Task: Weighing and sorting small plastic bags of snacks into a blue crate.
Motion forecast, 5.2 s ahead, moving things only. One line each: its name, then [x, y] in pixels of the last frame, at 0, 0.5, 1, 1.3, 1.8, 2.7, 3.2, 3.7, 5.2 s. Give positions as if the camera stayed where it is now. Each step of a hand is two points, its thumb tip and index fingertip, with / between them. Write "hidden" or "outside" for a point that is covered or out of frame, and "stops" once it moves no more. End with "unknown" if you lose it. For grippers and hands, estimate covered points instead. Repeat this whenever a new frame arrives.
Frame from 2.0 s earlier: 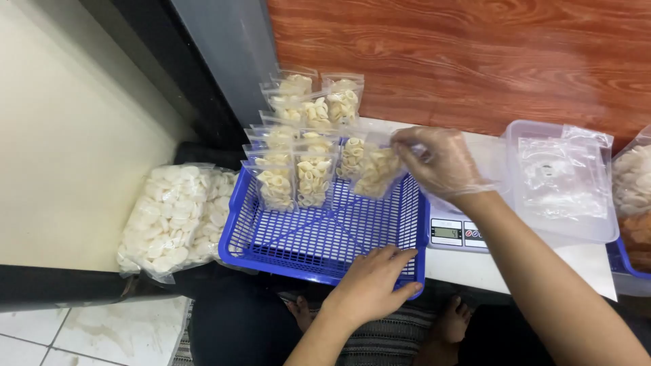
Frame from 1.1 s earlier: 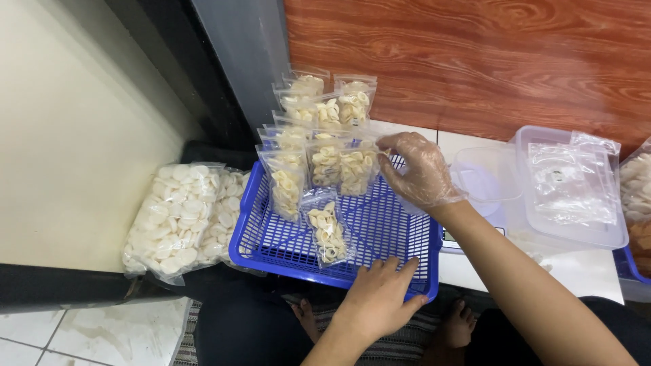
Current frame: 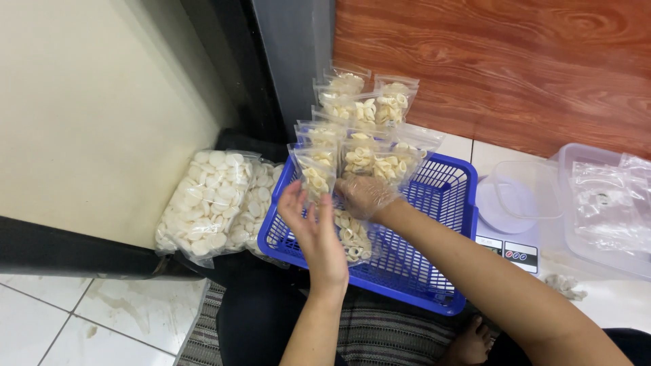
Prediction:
small zip bag of ring snacks: [352, 234] [356, 229] [355, 175] [353, 178] stops
small zip bag of ring snacks: [395, 96] [395, 96] [395, 96] [395, 96] [395, 96] [384, 89] [389, 94] [418, 69] [547, 207]
left hand: [328, 193]/[302, 185] [297, 190]/[290, 200] [300, 183]/[300, 192] [300, 185]/[296, 191] [299, 193]/[285, 199] [361, 211]/[363, 200] [362, 207]/[365, 196] [362, 207]/[368, 195] [438, 232]/[443, 227]
right hand: [346, 197]/[342, 194] [358, 193]/[354, 190] [368, 165]/[372, 164] [366, 170]/[371, 164] [371, 159]/[374, 153] [373, 90]/[367, 76] [386, 85]/[398, 100] [470, 48]/[457, 42] [648, 216]/[622, 214]

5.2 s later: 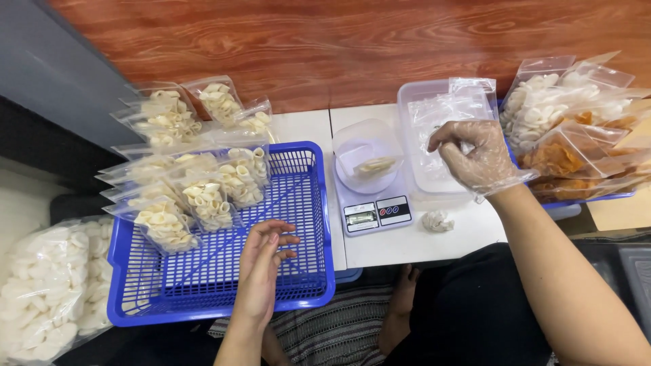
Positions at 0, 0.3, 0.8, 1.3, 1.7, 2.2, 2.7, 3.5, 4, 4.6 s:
small zip bag of ring snacks: [374, 167] [374, 167] [372, 163] [342, 279] [285, 249] [298, 260] [307, 263] [291, 248] [303, 252] [303, 251]
crumpled white tissue: [436, 222] [436, 222] [436, 222] [436, 222] [436, 222] [426, 211] [362, 259] [283, 234] [301, 213] [301, 213]
left hand: [276, 234]/[285, 226] [274, 236]/[284, 227] [286, 239]/[288, 230] [352, 304]/[343, 265] [287, 252]/[275, 225] [304, 264]/[286, 227] [316, 273]/[297, 232] [312, 266]/[284, 213] [321, 271]/[290, 212] [318, 270]/[287, 206]
right hand: [451, 145]/[432, 151] [452, 146]/[433, 152] [391, 153]/[390, 152] [353, 243]/[346, 234] [422, 216]/[423, 207] [441, 216]/[416, 204] [358, 275]/[360, 250] [283, 243]/[278, 231] [296, 219]/[294, 211] [290, 220]/[291, 214]

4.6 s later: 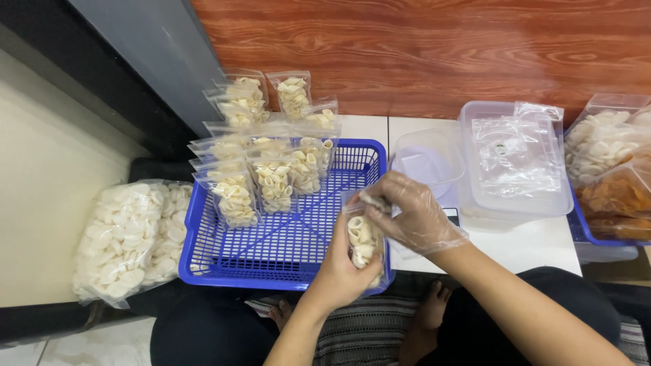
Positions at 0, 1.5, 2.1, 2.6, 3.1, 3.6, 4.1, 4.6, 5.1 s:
small zip bag of ring snacks: [363, 240] [333, 231] [336, 226] [343, 225] [322, 226] [353, 244] [365, 242] [368, 246] [354, 237]
crumpled white tissue: [375, 201] [354, 231] [332, 265] [340, 244] [345, 282] [364, 210] [357, 218] [376, 187] [414, 172]
left hand: [383, 257]/[361, 193] [329, 231]/[329, 192] [306, 214]/[347, 193] [327, 216]/[367, 209] [296, 209]/[330, 188] [356, 237]/[357, 198] [370, 239]/[359, 192] [370, 249]/[370, 208] [356, 228]/[340, 202]
right hand: [364, 206]/[366, 201] [343, 236]/[348, 231] [330, 275]/[321, 258] [337, 254]/[334, 236] [343, 293]/[333, 277] [359, 220]/[356, 199] [355, 226]/[349, 207] [376, 194]/[369, 177] [413, 169]/[415, 160]

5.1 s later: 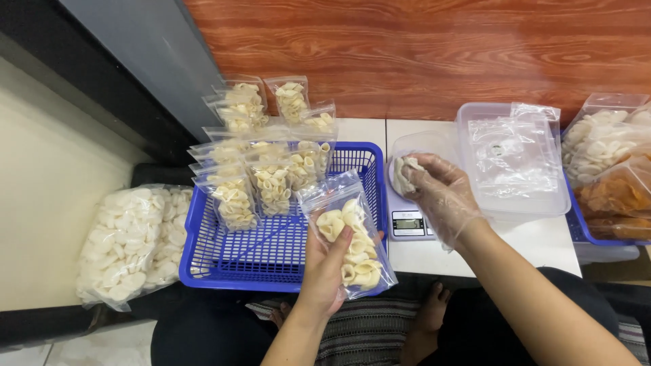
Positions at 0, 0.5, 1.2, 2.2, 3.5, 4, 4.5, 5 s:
small zip bag of ring snacks: [349, 239] [352, 239] [362, 245] [344, 239] [349, 229] [352, 237] [335, 231] [351, 242]
crumpled white tissue: [407, 174] [371, 215] [371, 191] [359, 247] [343, 244] [367, 216] [356, 227] [361, 226]
left hand: [349, 230]/[335, 204] [345, 234]/[346, 190] [384, 246]/[359, 191] [343, 248]/[338, 196] [301, 228]/[346, 198] [356, 234]/[330, 199] [338, 227]/[336, 203] [375, 251]/[354, 209]
right hand: [406, 171]/[408, 162] [364, 223]/[362, 205] [367, 200]/[368, 181] [355, 260]/[348, 242] [337, 256]/[338, 242] [363, 222]/[385, 204] [352, 235]/[350, 221] [357, 236]/[360, 220]

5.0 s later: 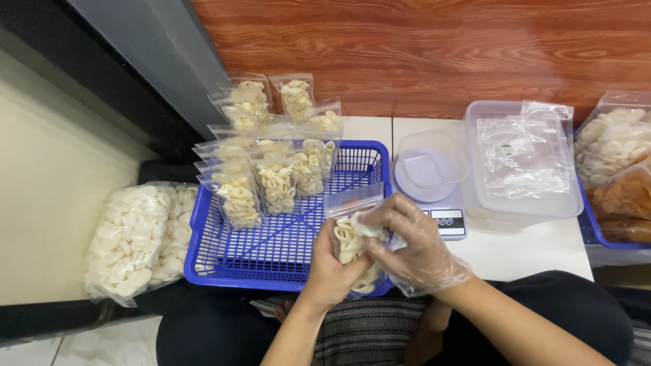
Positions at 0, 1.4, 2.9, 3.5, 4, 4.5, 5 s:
small zip bag of ring snacks: [356, 242] [346, 226] [436, 171] [436, 171] [436, 171] [407, 119] [352, 157]
crumpled white tissue: [366, 226] [494, 235] [487, 236] stops
left hand: [380, 252]/[359, 208] [367, 235]/[345, 208] [336, 225]/[330, 208] [299, 227]/[294, 206] [67, 204]/[60, 179] [175, 186]/[170, 173] [303, 209]/[297, 189]
right hand: [361, 237]/[365, 220] [507, 243]/[497, 225] [502, 168]/[486, 141] [505, 183]/[476, 156] [463, 186]/[456, 175] [457, 123]/[455, 125] [367, 143]/[366, 134]

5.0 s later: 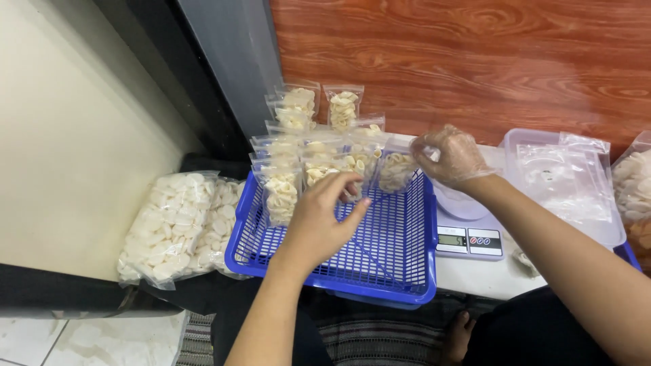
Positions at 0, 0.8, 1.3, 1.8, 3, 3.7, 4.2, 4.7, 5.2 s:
small zip bag of ring snacks: [368, 130] [368, 130] [368, 130] [364, 132] [511, 143] [497, 189] [497, 190] [506, 178] [453, 256]
left hand: [370, 205]/[366, 184] [392, 252]/[382, 231] [395, 255]/[380, 235] [393, 254]/[379, 236] [384, 252]/[374, 218] [384, 259]/[373, 223] [389, 260]/[379, 222] [410, 258]/[404, 219] [464, 283]/[466, 258]
right hand: [417, 156]/[416, 147] [398, 118]/[390, 101] [381, 124]/[377, 114] [371, 124]/[364, 123] [556, 128]/[565, 120] [566, 178]/[543, 180] [554, 191]/[531, 164] [527, 168]/[520, 160] [497, 227]/[482, 235]

